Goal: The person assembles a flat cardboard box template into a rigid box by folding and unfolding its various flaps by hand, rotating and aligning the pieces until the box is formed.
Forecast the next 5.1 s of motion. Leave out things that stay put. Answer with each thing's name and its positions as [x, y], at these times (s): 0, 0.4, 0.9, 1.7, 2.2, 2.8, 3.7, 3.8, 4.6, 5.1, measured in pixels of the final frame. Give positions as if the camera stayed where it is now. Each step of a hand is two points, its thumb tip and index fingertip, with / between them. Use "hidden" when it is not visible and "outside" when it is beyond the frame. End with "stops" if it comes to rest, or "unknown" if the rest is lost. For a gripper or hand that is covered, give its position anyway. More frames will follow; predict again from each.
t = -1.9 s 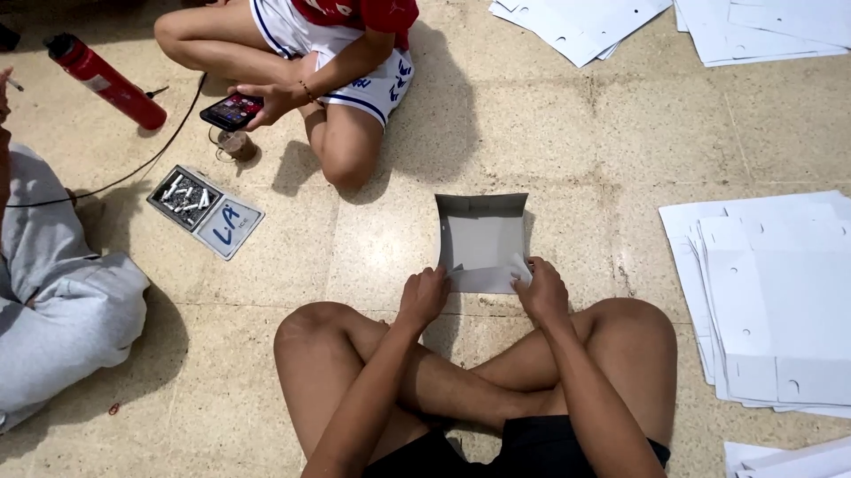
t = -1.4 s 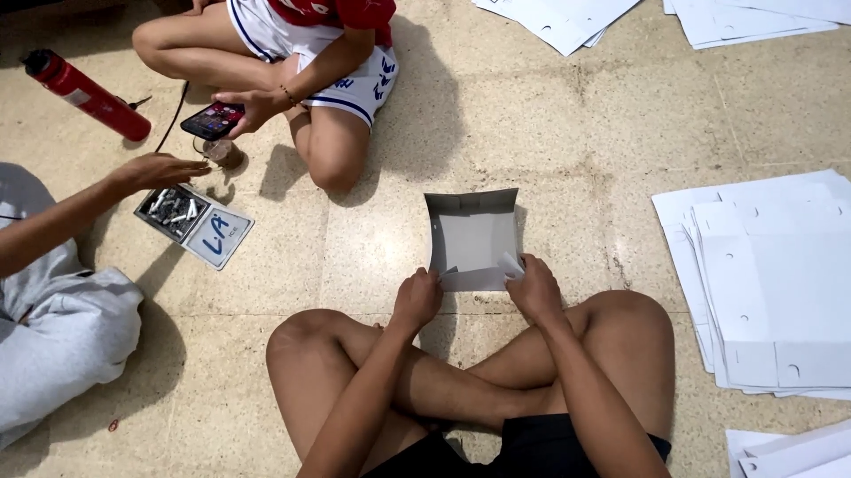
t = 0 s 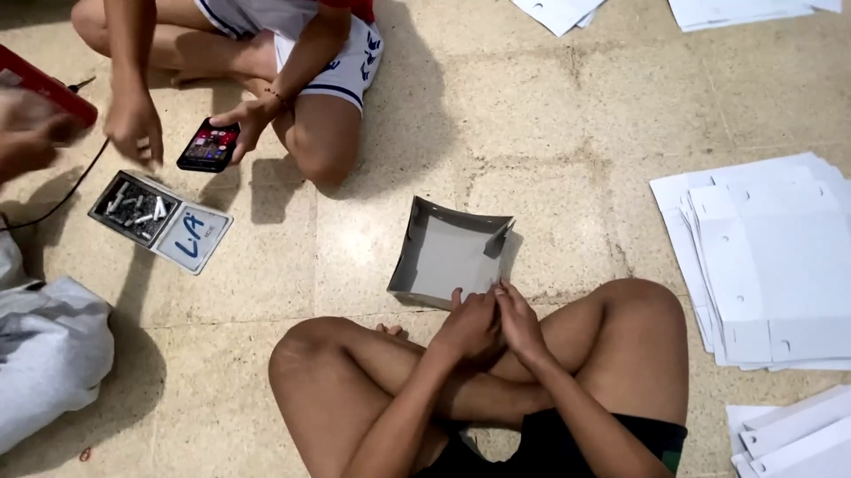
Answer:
left hand: [499, 321]/[491, 296] [476, 320]/[474, 288] [490, 311]/[485, 312] [485, 295]/[485, 297] [485, 295]/[485, 293] [483, 295]/[486, 289] [486, 298]/[487, 292] [486, 299]/[487, 292] [493, 303]/[484, 299] [488, 324]/[484, 318]
right hand: [496, 286]/[502, 279] [490, 296]/[491, 288] [492, 300]/[489, 305] [492, 297]/[493, 300] [490, 295]/[492, 299] [493, 294]/[494, 296] [491, 298]/[491, 304] [495, 299]/[493, 304] [504, 303]/[489, 295] [521, 255]/[542, 231]

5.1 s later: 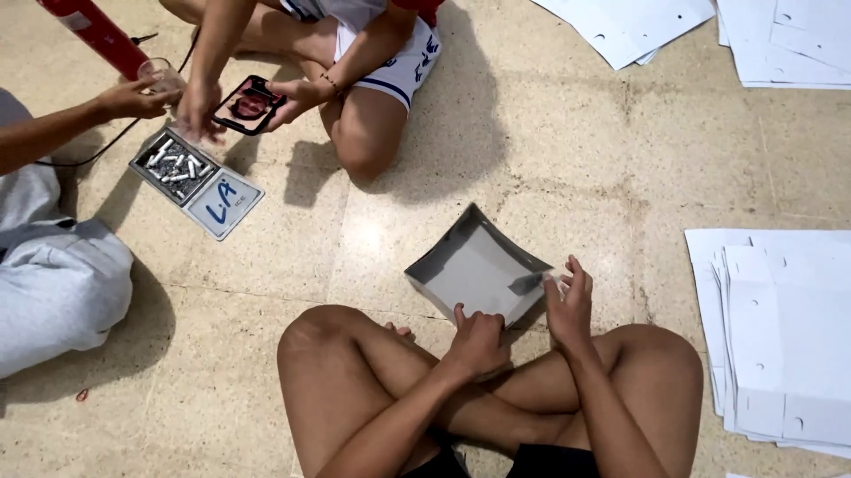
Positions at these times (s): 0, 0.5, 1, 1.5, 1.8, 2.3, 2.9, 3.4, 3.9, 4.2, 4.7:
grey and white cardboard box: [479, 268] [489, 266] [480, 268] [468, 277] [472, 274] [469, 280] stops
left hand: [499, 342]/[496, 335] [507, 333]/[493, 299] [534, 289]/[539, 277] [528, 285]/[537, 276] [528, 293]/[535, 283] [528, 299]/[536, 286] [527, 295]/[536, 283] [519, 287]/[531, 283] stops
right hand: [546, 281]/[571, 260] [538, 285]/[565, 255] [552, 275]/[559, 271] [538, 280]/[535, 283] [545, 286]/[536, 290] [539, 290]/[535, 294] [541, 290]/[537, 294] [541, 289]/[540, 292] [533, 295]/[534, 297] stops

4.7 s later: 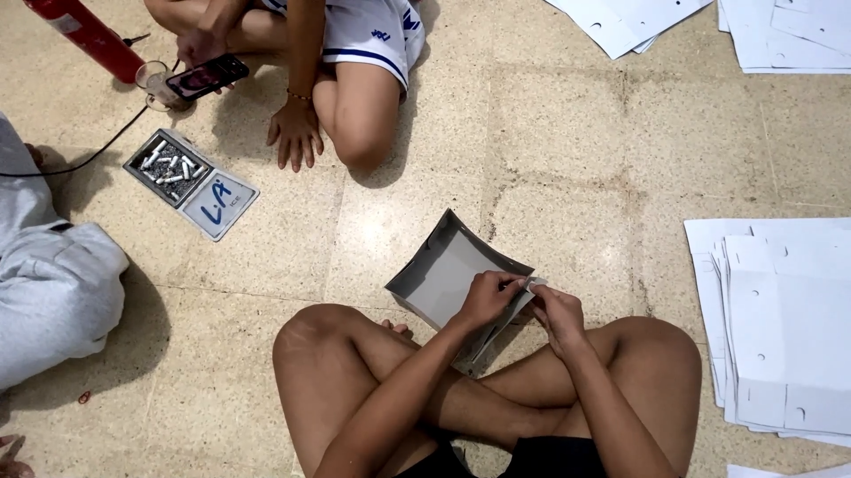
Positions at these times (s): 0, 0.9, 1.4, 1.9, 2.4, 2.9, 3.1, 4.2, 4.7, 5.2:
grey and white cardboard box: [457, 275] [456, 277] [455, 280] [456, 280] [456, 279] [461, 276] [475, 271] [490, 255] stops
left hand: [519, 279]/[524, 278] [517, 279]/[522, 278] [521, 283]/[523, 279] [523, 284]/[523, 274] [518, 281]/[520, 276] [522, 285]/[527, 279] [525, 306]/[533, 294] [446, 304]/[454, 305] [451, 297]/[459, 249] [451, 304]/[441, 276]
right hand: [528, 285]/[532, 287] [529, 286]/[533, 288] [533, 286]/[534, 288] [532, 283]/[532, 285] [528, 291]/[530, 283] [527, 291]/[543, 277] [526, 305]/[542, 271] [531, 316]/[531, 308] [531, 313]/[563, 259] [523, 312]/[523, 288]

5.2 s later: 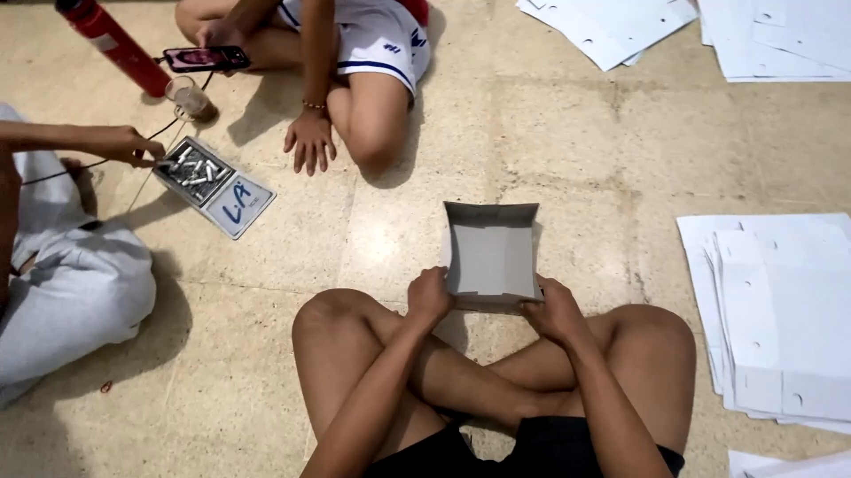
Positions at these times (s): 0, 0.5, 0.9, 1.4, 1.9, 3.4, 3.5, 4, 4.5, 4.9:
left hand: [453, 300]/[443, 275] [449, 292]/[445, 279] [450, 295]/[438, 271] [446, 296]/[443, 275] [446, 285]/[445, 275] [451, 296]/[441, 274] [450, 294]/[443, 274] stops
right hand: [521, 303]/[521, 282] [518, 300]/[521, 291] [517, 311]/[538, 273] [515, 314]/[533, 279] [519, 305]/[529, 285] [517, 304]/[532, 276] stops

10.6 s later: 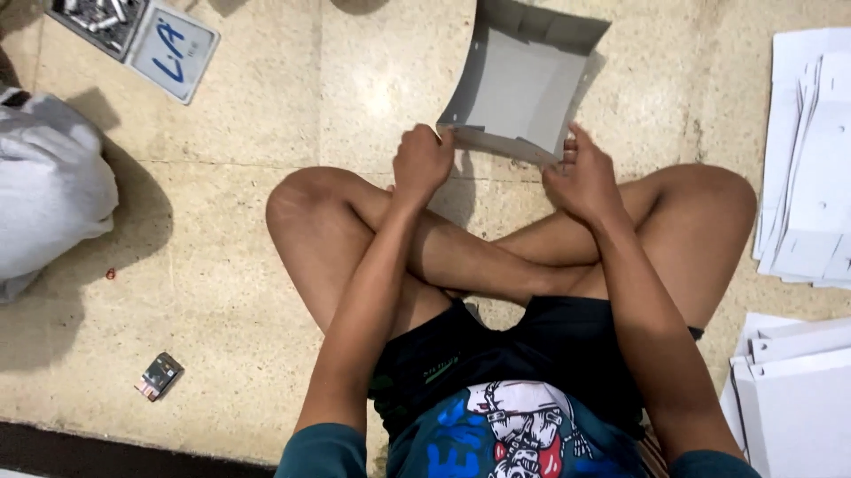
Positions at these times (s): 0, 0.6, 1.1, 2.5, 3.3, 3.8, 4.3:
grey and white cardboard box: [520, 82] [495, 92] [498, 108] [499, 113] [501, 110] [498, 108] [501, 102]
left hand: [448, 134]/[437, 153] [464, 138]/[439, 134] [439, 159]/[421, 136] [451, 170]/[439, 151] [436, 163]/[439, 153] [437, 163]/[443, 149] [445, 154]/[439, 143]
right hand: [546, 173]/[570, 131] [550, 167]/[574, 123] [548, 164]/[551, 150] [529, 176]/[557, 131] [528, 175]/[557, 130] [528, 172]/[555, 131] [535, 165]/[562, 128]

